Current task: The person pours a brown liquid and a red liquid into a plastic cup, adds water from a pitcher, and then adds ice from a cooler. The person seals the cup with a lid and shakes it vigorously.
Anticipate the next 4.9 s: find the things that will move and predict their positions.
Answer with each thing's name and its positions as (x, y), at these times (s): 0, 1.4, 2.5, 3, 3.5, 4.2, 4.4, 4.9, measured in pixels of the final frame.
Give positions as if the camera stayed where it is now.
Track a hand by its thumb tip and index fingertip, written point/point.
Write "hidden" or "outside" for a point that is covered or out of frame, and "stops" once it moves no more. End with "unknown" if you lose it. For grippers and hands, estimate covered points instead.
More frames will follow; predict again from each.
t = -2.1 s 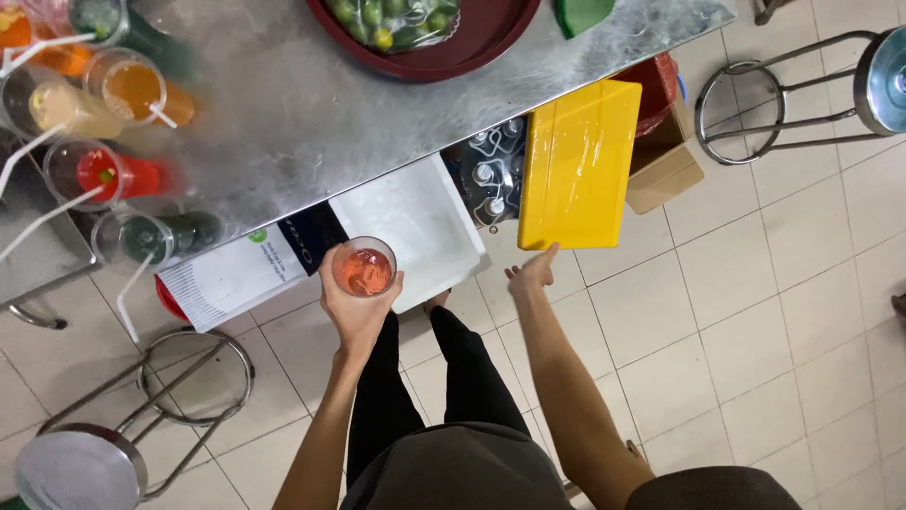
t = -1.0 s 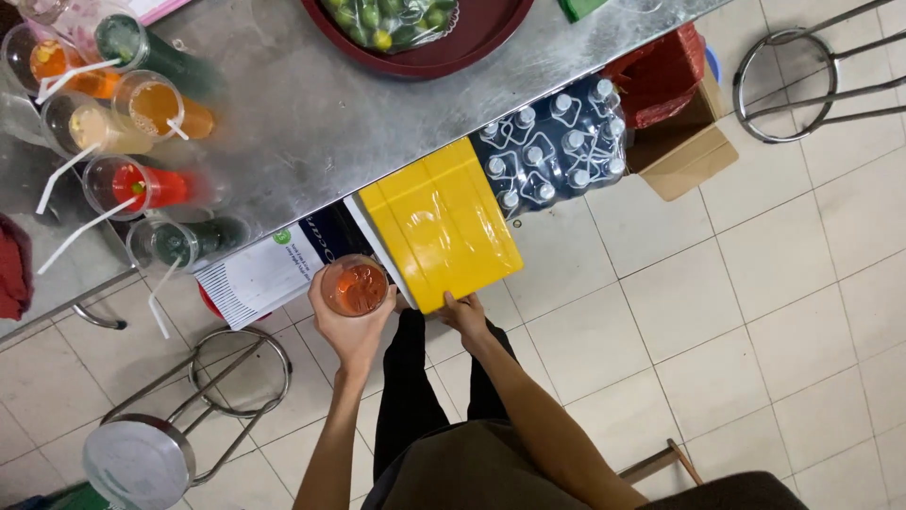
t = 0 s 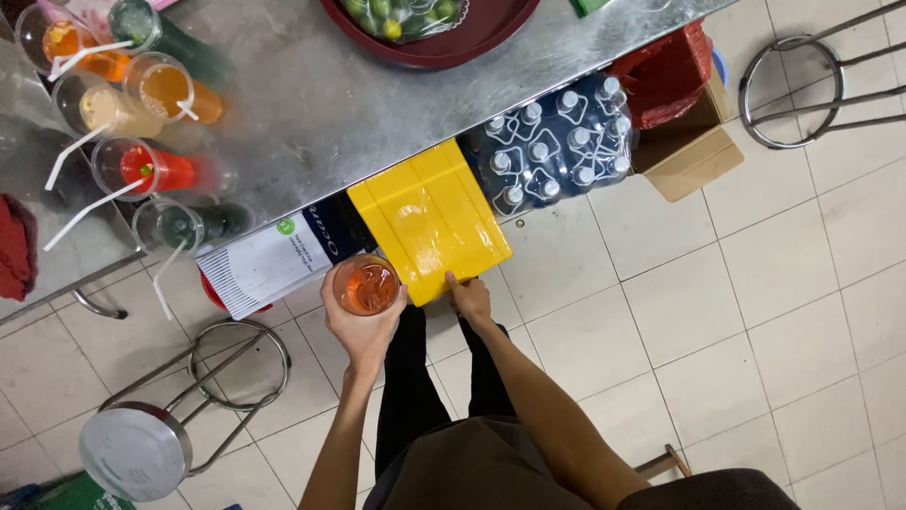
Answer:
yellow cooler lid: (430, 222) (375, 221) stops
clear plastic shaker cup: (365, 286) outside outside outside outside outside outside outside
left hand: (406, 287)/(340, 263) (26, 461)/outside outside outside outside outside outside outside
right hand: (445, 266)/(449, 288) (164, 382)/(192, 377) outside outside outside (86, 420)/(121, 427) (73, 413)/(102, 421) (40, 376)/(67, 383)

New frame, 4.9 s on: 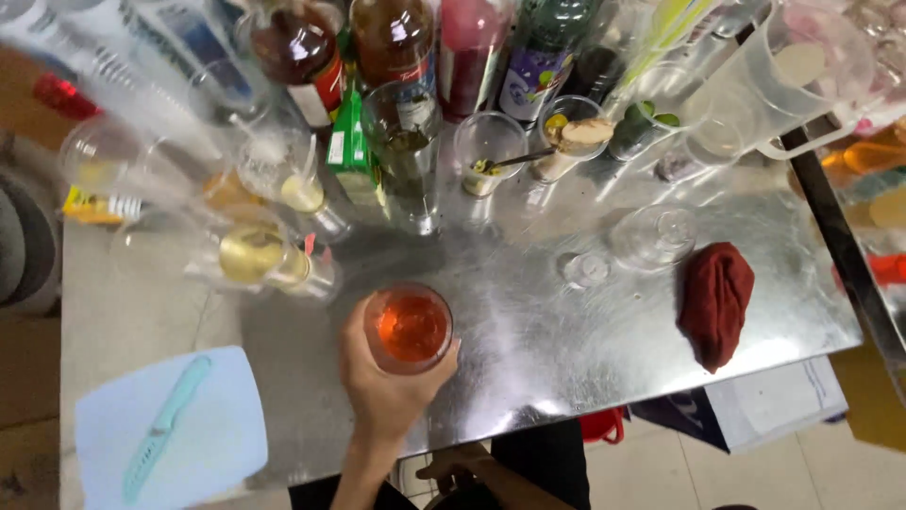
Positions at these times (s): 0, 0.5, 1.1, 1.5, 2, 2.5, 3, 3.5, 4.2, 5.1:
clear plastic shaker cup: (409, 327) (406, 344) (362, 397) (350, 405) (341, 393) (397, 335) (470, 330) (497, 332) (513, 336) (522, 342)
clear domed shaker lid: (654, 235) (654, 235) (654, 235) (654, 235) (654, 235) (654, 235) (648, 234) (552, 300) (518, 301) (515, 284)
left hand: (455, 345)/(373, 297) (456, 357)/(375, 311) (403, 381)/(319, 358) (384, 387)/(299, 361) (389, 393)/(288, 362) (456, 354)/(365, 295) (520, 366)/(444, 290) (551, 358)/(486, 293) (558, 353)/(512, 288) (573, 350)/(518, 293)
right hand: (414, 477)/(448, 496) outside (393, 429)/(388, 343) (390, 446)/(377, 363) (418, 382)/(412, 345) (624, 320)/(624, 309) (635, 259)/(697, 214) (539, 381)/(576, 278) (513, 376)/(536, 290) (598, 312)/(631, 283)

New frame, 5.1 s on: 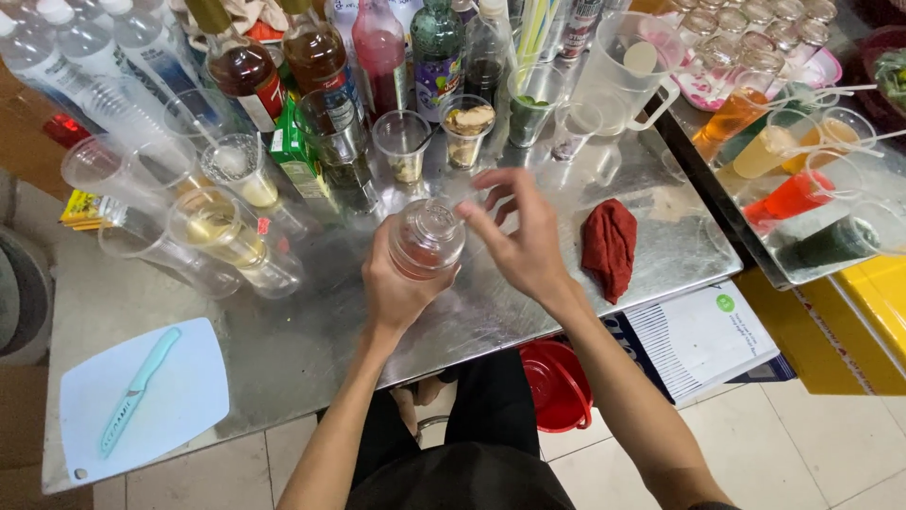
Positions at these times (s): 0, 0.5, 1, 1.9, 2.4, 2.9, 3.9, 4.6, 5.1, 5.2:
clear plastic shaker cup: (420, 255) (425, 251) (423, 247) (432, 282) (559, 181) (487, 235) (450, 280) (533, 208) (502, 246) (475, 286)
clear domed shaker lid: (429, 232) (433, 229) (432, 226) (459, 236) (664, 159) (574, 200) (508, 224) (638, 180) (601, 195) (552, 223)
small clear shaker cap: (503, 213) (458, 203) (445, 203) (479, 201) (718, 157) (617, 188) (535, 197) (690, 169) (651, 172) (585, 189)
left hand: (463, 259)/(411, 214) (465, 257)/(416, 211) (459, 254)/(415, 208) (444, 329)/(417, 229) (336, 303)/(315, 280) (315, 302)/(311, 295) (307, 311)/(305, 305) stops
right hand: (457, 206)/(477, 183) (447, 223)/(450, 200) (434, 247)/(451, 189) (413, 300)/(458, 210) (649, 147)/(642, 136) (514, 210)/(577, 203) (468, 256)/(513, 199) (597, 194)/(604, 157) (550, 216)/(575, 181) (497, 278)/(548, 196)

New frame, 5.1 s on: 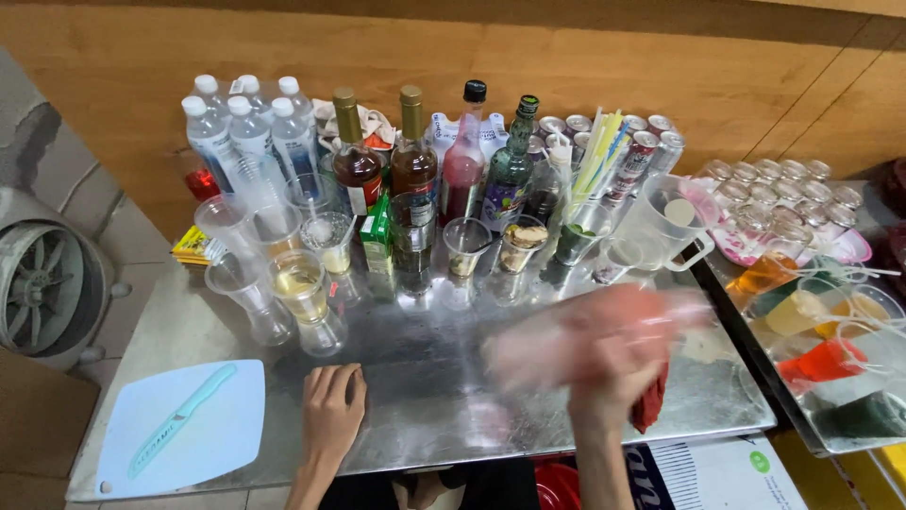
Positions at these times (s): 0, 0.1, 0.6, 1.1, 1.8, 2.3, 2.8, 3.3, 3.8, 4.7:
clear plastic shaker cup: (555, 347) (526, 378) (521, 378) (539, 369) (576, 337) (540, 344) (510, 386) (530, 385) (551, 373) (549, 369)
clear domed shaker lid: (646, 320) (599, 336) (576, 338) (604, 325) (670, 333) (629, 321) (568, 333) (582, 343) (621, 333) (621, 329)
small clear shaker cap: (689, 309) (626, 312) (594, 310) (628, 301) (709, 334) (669, 310) (594, 309) (597, 317) (651, 313) (650, 310)
right hand: (602, 329)/(626, 304) (550, 374)/(599, 311) (531, 373)/(579, 309) (570, 360)/(607, 305) (646, 342)/(641, 321) (616, 329)/(604, 312) (539, 366)/(567, 336) (537, 373)/(584, 321) (589, 350)/(623, 323) (587, 345)/(628, 323)

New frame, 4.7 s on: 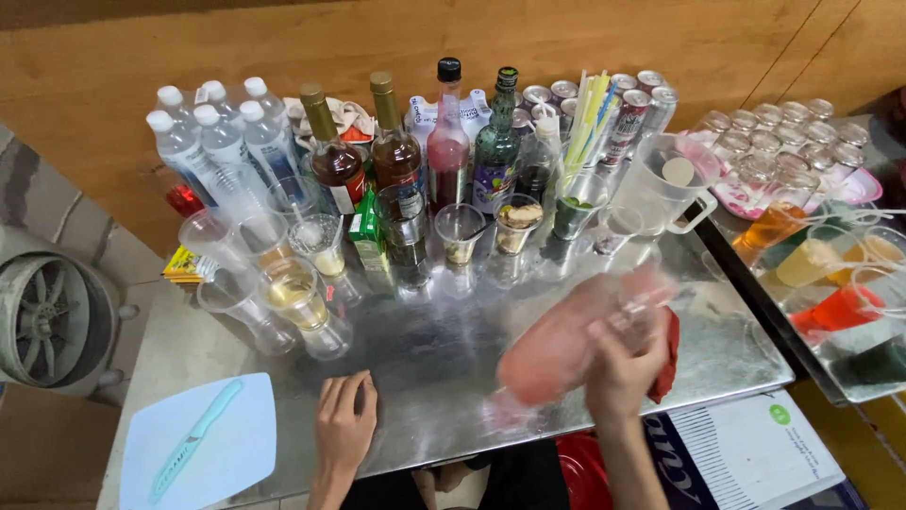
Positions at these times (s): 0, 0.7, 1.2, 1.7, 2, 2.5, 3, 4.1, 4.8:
clear plastic shaker cup: (552, 354) (449, 408) (408, 413) (360, 386) (323, 331) (354, 346) (379, 374) (313, 324) (370, 379)
clear domed shaker lid: (623, 306) (432, 366) (353, 371) (302, 344) (237, 312) (272, 303) (327, 328) (212, 302) (322, 334)
small clear shaker cap: (651, 283) (419, 331) (327, 344) (272, 317) (193, 302) (236, 285) (306, 301) (157, 290) (299, 308)
left hand: (368, 382)/(367, 375) (475, 437)/(414, 333) (400, 413)/(347, 354) (323, 347)/(281, 309) (301, 322)/(261, 303) (315, 334)/(301, 323) (381, 376)/(346, 332) (275, 325)/(250, 312) (379, 392)/(339, 347)
right hand: (589, 326)/(630, 299) (421, 432)/(428, 319) (509, 332)/(496, 325) (539, 350)/(534, 349) (534, 351)/(531, 349) (533, 353)/(529, 350) (532, 354)/(526, 353) (530, 355)/(524, 357) (526, 357)/(520, 359)

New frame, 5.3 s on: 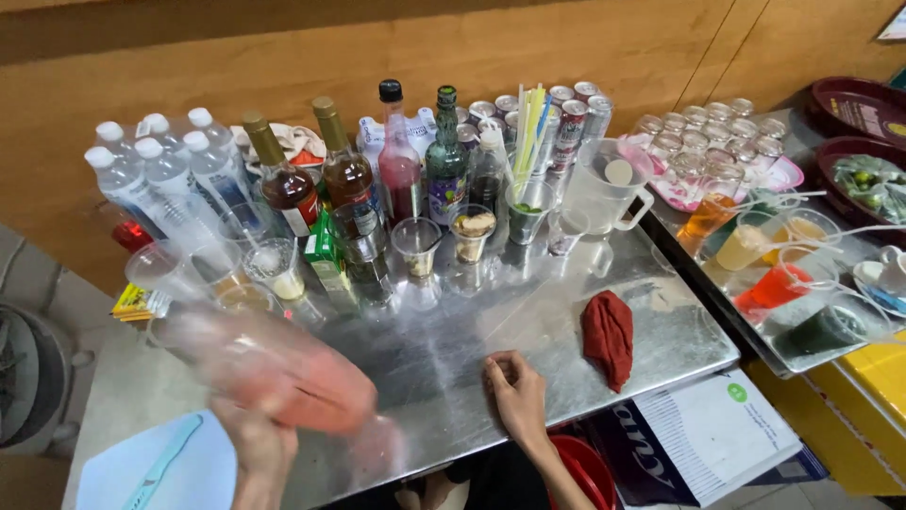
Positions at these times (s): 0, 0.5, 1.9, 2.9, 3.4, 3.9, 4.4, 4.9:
clear plastic shaker cup: (311, 385) (298, 366) (330, 393) (351, 405) (320, 396) (334, 377) (296, 364) (316, 351)
clear domed shaker lid: (224, 347) (200, 341) (265, 339) (310, 362) (251, 351) (260, 335) (201, 336) (227, 320)
small clear shaker cap: (178, 327) (147, 328) (232, 314) (294, 330) (216, 324) (223, 312) (151, 321) (184, 305)
left hand: (284, 393)/(255, 368) (251, 367)/(234, 331) (316, 376)/(282, 362) (352, 394)/(308, 348) (290, 393)/(247, 359) (300, 375)/(271, 348) (241, 357)/(237, 315) (277, 338)/(269, 321)

